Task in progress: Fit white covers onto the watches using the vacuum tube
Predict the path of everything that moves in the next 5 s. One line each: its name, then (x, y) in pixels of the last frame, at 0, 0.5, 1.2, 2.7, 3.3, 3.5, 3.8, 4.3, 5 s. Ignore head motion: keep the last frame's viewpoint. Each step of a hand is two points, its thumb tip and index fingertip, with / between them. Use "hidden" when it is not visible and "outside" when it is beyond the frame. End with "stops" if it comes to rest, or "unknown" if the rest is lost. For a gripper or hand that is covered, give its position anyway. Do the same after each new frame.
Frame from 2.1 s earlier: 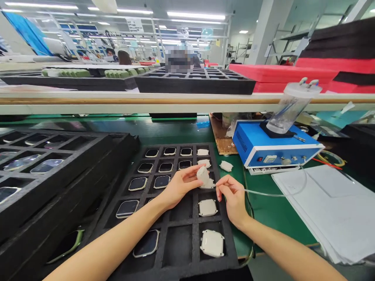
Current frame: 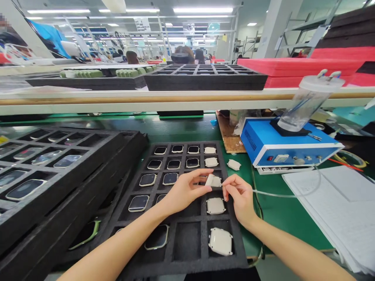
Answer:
clear vacuum tube: (288, 196) (282, 193) (278, 191) (280, 192) (283, 192) stops
left hand: (212, 189)/(215, 172) (215, 191)/(215, 179) (216, 193)/(217, 180) stops

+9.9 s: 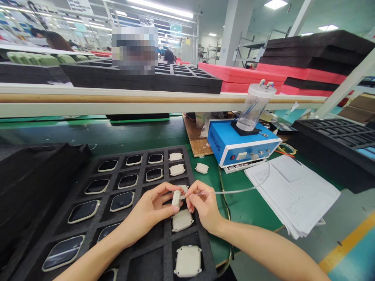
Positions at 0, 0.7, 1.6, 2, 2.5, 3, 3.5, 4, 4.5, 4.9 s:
clear vacuum tube: (243, 190) (242, 190) (243, 190) (243, 190) (253, 197) (256, 194) (255, 194) (253, 194) (246, 192) (245, 192)
white-backed smartwatch: (176, 199) (176, 199) (176, 199) (177, 198) (168, 198) outside outside stops
white-backed smartwatch: hidden hidden hidden hidden hidden (155, 203) (155, 203) (155, 188) (169, 196) (160, 194)
left hand: (180, 207)/(182, 193) (181, 206)/(182, 193) (181, 207)/(182, 193) (181, 207)/(182, 193) (170, 190)/(178, 189) outside/(165, 276) (153, 211)/(164, 202) (159, 196)/(165, 177) (170, 203)/(174, 184) (164, 197)/(168, 186)
right hand: (189, 197)/(189, 200) (189, 197)/(189, 198) (188, 197)/(189, 199) (188, 196)/(189, 199) (198, 186)/(197, 189) (196, 191)/(195, 194) (194, 191)/(194, 194) (195, 191)/(195, 194) (190, 197)/(190, 201) (190, 196)/(188, 200)

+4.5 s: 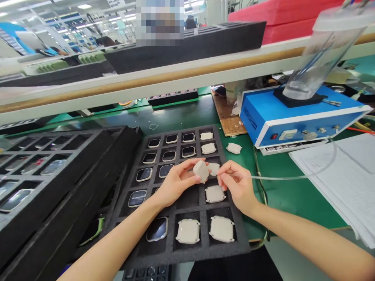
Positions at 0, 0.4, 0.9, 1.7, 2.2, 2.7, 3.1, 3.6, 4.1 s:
clear vacuum tube: (294, 178) (293, 177) (296, 177) (292, 179) (276, 175) (265, 175) stops
white-backed smartwatch: (201, 171) (193, 168) (190, 171) (200, 171) (205, 174) stops
left hand: (202, 177)/(205, 160) (197, 171)/(200, 162) (189, 176)/(196, 168) (206, 180)/(207, 164) (211, 189)/(211, 169) (212, 190)/(211, 170) stops

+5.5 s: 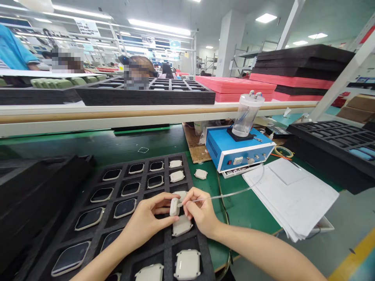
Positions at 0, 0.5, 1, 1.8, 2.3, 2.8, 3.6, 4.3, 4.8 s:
left hand: (179, 217)/(181, 200) (179, 217)/(182, 199) (179, 218)/(181, 199) (179, 217)/(181, 199) (178, 218)/(180, 199) (179, 218)/(181, 200) (178, 219)/(180, 200) (178, 218)/(181, 200) (176, 209)/(179, 193)

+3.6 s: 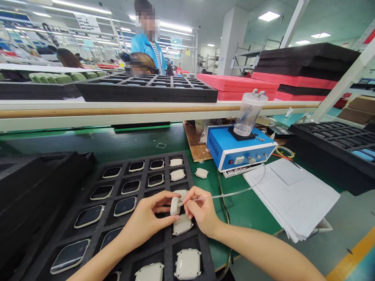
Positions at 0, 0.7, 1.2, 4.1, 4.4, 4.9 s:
clear vacuum tube: (238, 193) (238, 192) (241, 197) (248, 195) (248, 193) (247, 197)
white-backed smartwatch: (175, 206) (175, 205) (174, 203) (153, 234) stops
white-backed smartwatch: (156, 180) (156, 180) (156, 180) (156, 180) (157, 179) (173, 198)
left hand: (179, 218)/(181, 198) (179, 217)/(181, 199) (176, 208)/(180, 192) (154, 172)/(155, 167) (158, 184)/(162, 177) (172, 204)/(177, 185)
right hand: (186, 203)/(186, 206) (186, 203)/(186, 206) (190, 197)/(190, 201) (192, 197)/(191, 200) (190, 198)/(190, 201) (190, 201)/(190, 204)

